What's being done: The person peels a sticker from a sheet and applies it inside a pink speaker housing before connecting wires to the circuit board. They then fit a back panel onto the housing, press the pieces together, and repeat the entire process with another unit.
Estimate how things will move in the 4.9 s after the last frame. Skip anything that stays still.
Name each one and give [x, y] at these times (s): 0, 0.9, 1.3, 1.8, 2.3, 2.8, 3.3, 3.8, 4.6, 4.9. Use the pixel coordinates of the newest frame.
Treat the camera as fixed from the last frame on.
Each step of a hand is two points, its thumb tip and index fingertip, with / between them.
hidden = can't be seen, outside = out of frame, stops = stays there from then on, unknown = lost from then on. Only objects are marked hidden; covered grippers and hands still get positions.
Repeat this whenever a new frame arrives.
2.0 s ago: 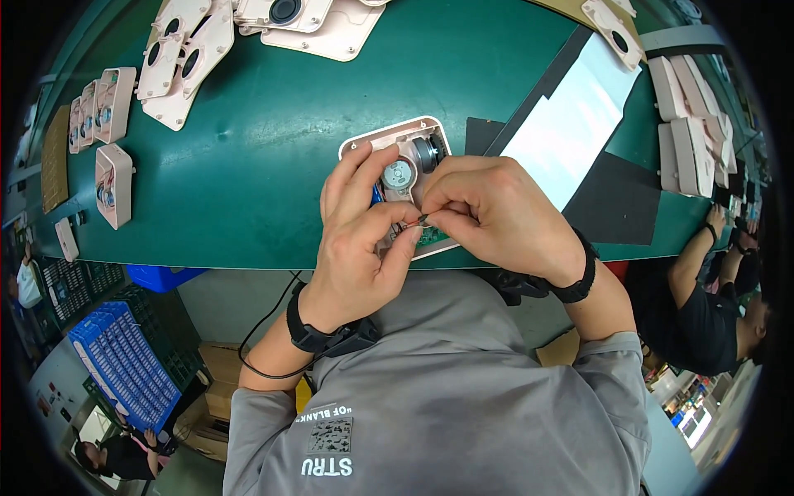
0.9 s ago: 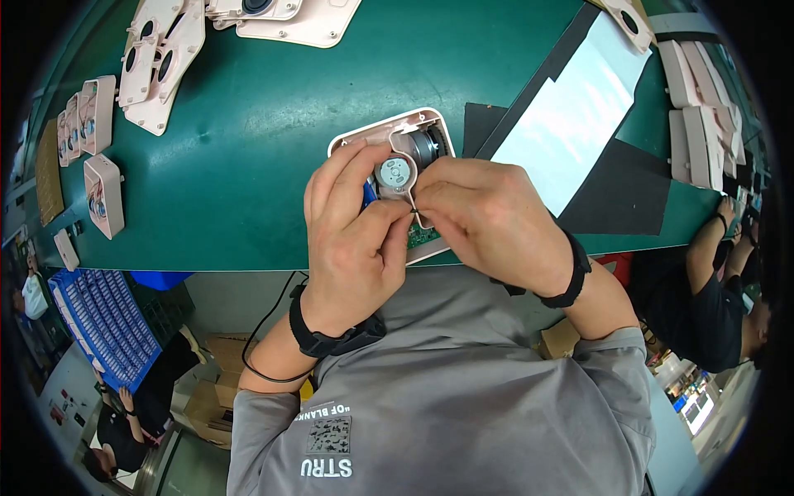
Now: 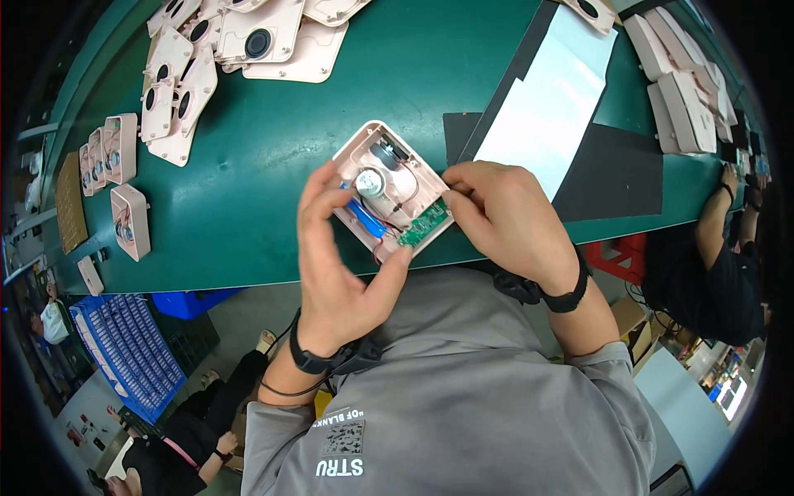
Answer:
pink speaker housing: [388, 195] [412, 177] [412, 176] [413, 175] [414, 178] [420, 175] [418, 175] [419, 176] stops
pink back panel: [335, 9] [335, 9] [335, 9] [335, 9] [335, 9] [335, 9] [335, 9] [335, 9] [335, 9] outside
left hand: [396, 251]/[346, 189] [406, 206]/[374, 125] [399, 192]/[374, 129] [400, 191]/[386, 131] [400, 191]/[401, 143] [398, 190]/[422, 172] [402, 191]/[421, 174] [401, 198]/[421, 187] stops
right hand: [458, 196]/[454, 186] [427, 209]/[420, 190] [429, 203]/[423, 186] [428, 191]/[421, 175] [433, 179]/[425, 161] [477, 227]/[473, 206] [447, 203]/[442, 188] [447, 199]/[443, 180] [459, 199]/[454, 181] [363, 22]/[363, 2]

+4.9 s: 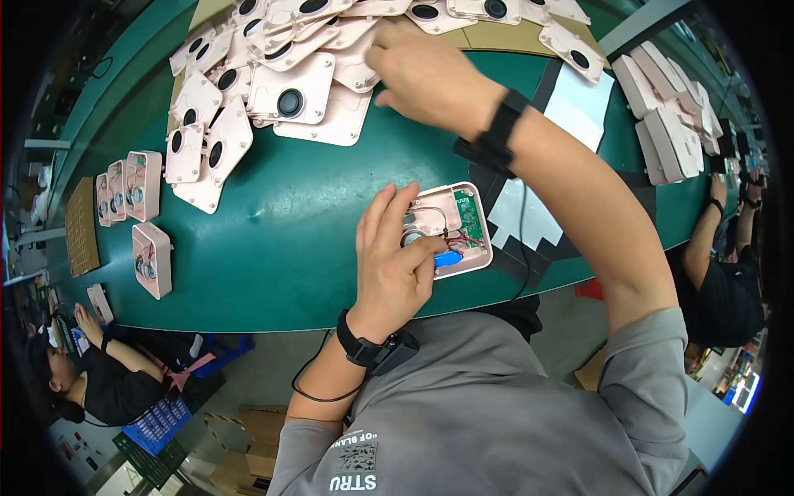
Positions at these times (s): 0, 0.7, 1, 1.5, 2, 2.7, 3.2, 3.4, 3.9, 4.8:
pink speaker housing: [437, 232] [434, 234] [434, 242] [433, 247] [433, 247] [433, 247] [435, 244] [438, 254] [454, 263] [673, 224]
pink back panel: [367, 60] [548, 189] [547, 189] [531, 257] [455, 282] [427, 242] [434, 237] [441, 247] [450, 264] [681, 223]
left hand: [420, 251]/[435, 244] [416, 245]/[398, 199] [422, 254]/[396, 201] [435, 312]/[412, 263] [407, 309]/[390, 301] [379, 255]/[374, 266] [401, 236]/[383, 215] [454, 306]/[455, 238] [462, 309]/[458, 231] [159, 273]/[130, 282]
right hand: [381, 86]/[380, 67] [557, 162]/[546, 147] [552, 160]/[554, 144] [556, 255]/[545, 227] [512, 274]/[502, 254] [476, 226]/[475, 205] [473, 211]/[474, 192] [469, 216]/[474, 207] [474, 242]/[488, 245] [690, 236]/[669, 246]

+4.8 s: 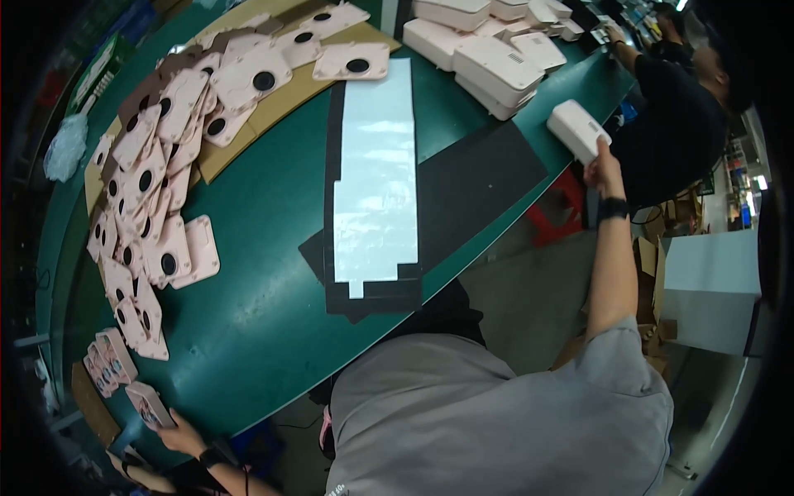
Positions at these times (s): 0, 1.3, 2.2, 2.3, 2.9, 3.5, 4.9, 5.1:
pink speaker housing: [149, 405] [279, 308] [277, 296] [276, 296] [283, 305] [274, 314] stops
small black sticker: hidden [378, 287] [377, 288] [374, 288] [333, 314] [302, 316] stops
left hand: [165, 411]/[147, 426] [283, 328]/[263, 318] [307, 297]/[294, 302] [307, 295]/[294, 300] [311, 308]/[301, 307] [305, 324]/[292, 320] [306, 318]/[280, 321] [309, 322]/[284, 313]
right hand: [600, 132]/[586, 155] [388, 284]/[381, 279] [387, 274]/[390, 274] [383, 273]/[385, 272] [352, 302]/[350, 302] [312, 305]/[307, 304] stops

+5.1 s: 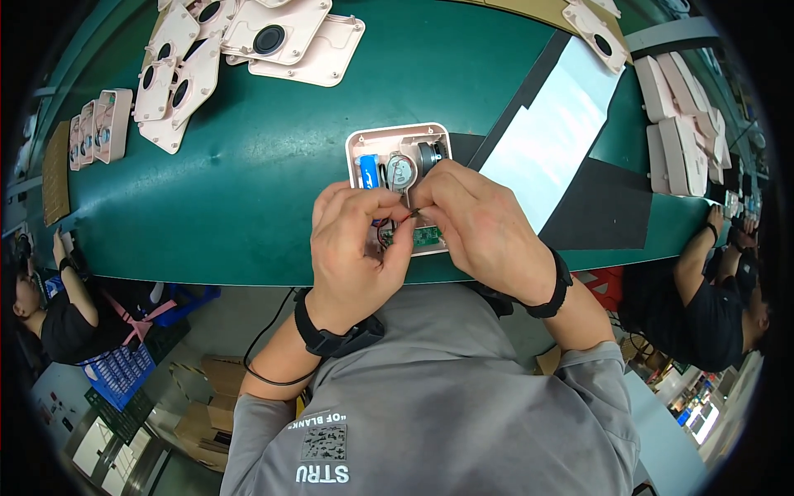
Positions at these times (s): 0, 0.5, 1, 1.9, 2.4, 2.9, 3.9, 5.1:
pink speaker housing: [401, 190] [402, 190] [400, 189] [401, 190] [399, 184] [420, 182] [426, 193] [430, 192]
left hand: [402, 219]/[396, 194] [406, 224]/[396, 204] [405, 224]/[398, 211] [396, 219]/[403, 212] [394, 238]/[381, 202] [421, 225]/[393, 121] [412, 204]/[390, 137] [409, 207]/[439, 188]
right hand: [430, 211]/[426, 202] [430, 218]/[425, 207] [426, 224]/[421, 212] [433, 219]/[421, 210] [455, 222]/[454, 213] [450, 178]/[456, 154] [432, 223]/[434, 209] [468, 223]/[473, 209]

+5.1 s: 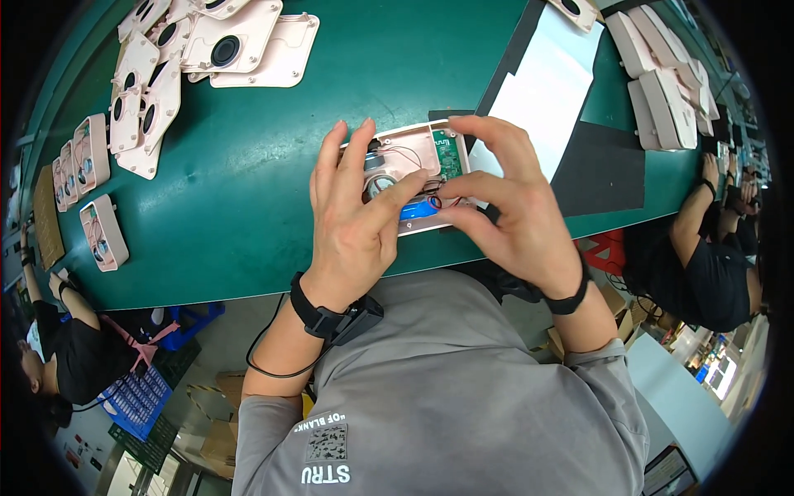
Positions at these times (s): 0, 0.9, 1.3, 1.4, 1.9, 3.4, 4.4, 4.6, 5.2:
pink speaker housing: [409, 179] [413, 186] [389, 206] [396, 210] [399, 195] [383, 149] [391, 196] [388, 199] [422, 201]
pink back panel: hidden outside outside outside outside [284, 102] [290, 114] [321, 49] [544, 146]
heap of pink back panels: [211, 22] [211, 22] outside outside outside outside stops
left hand: [391, 197]/[419, 173] [394, 207]/[422, 185] [372, 228]/[396, 206] [377, 232]/[400, 210] [377, 218]/[402, 198] [363, 168]/[382, 148] [378, 220]/[397, 202] [370, 218]/[390, 201] [393, 217]/[401, 167]
right hand: [454, 206]/[456, 191] [512, 37]/outside unknown

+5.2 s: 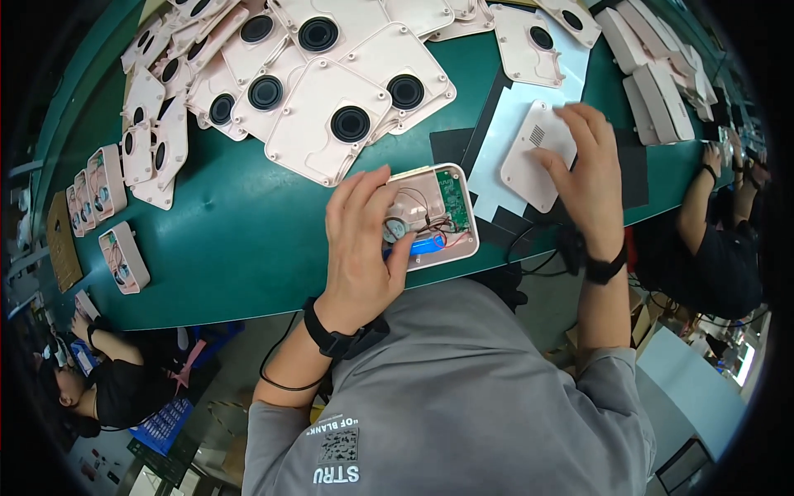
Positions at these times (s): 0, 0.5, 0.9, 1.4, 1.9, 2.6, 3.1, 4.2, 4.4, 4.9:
pink speaker housing: [426, 218] [423, 222] [411, 212] [411, 212] [411, 212] [408, 227] [401, 224] hidden hidden hidden
pink speaker housing: [124, 258] [124, 258] [124, 258] [124, 258] [124, 258] [124, 258] [124, 258] [126, 249] [140, 252] [223, 254]
pink back panel: [538, 155] [556, 185] [449, 257] [421, 247] [420, 244] [415, 241] [403, 230] hidden hidden hidden
left hand: [399, 235]/[402, 190] [416, 247]/[395, 190] [384, 269]/[372, 255] [356, 238]/[352, 244] [357, 235]/[354, 244] [432, 285]/[425, 216] [422, 285]/[416, 218] [156, 248]/[109, 263] [168, 249]/[123, 269] [116, 207]/[78, 224]
right hand: [537, 150]/[549, 117] [590, 153]/[586, 133] [502, 212]/[494, 186] [469, 201]/[465, 176] [470, 201]/[464, 176] [458, 202]/[464, 193] [426, 221]/[446, 209] [676, 161]/[664, 158] [672, 172]/[662, 161] [326, 317]/[272, 275]

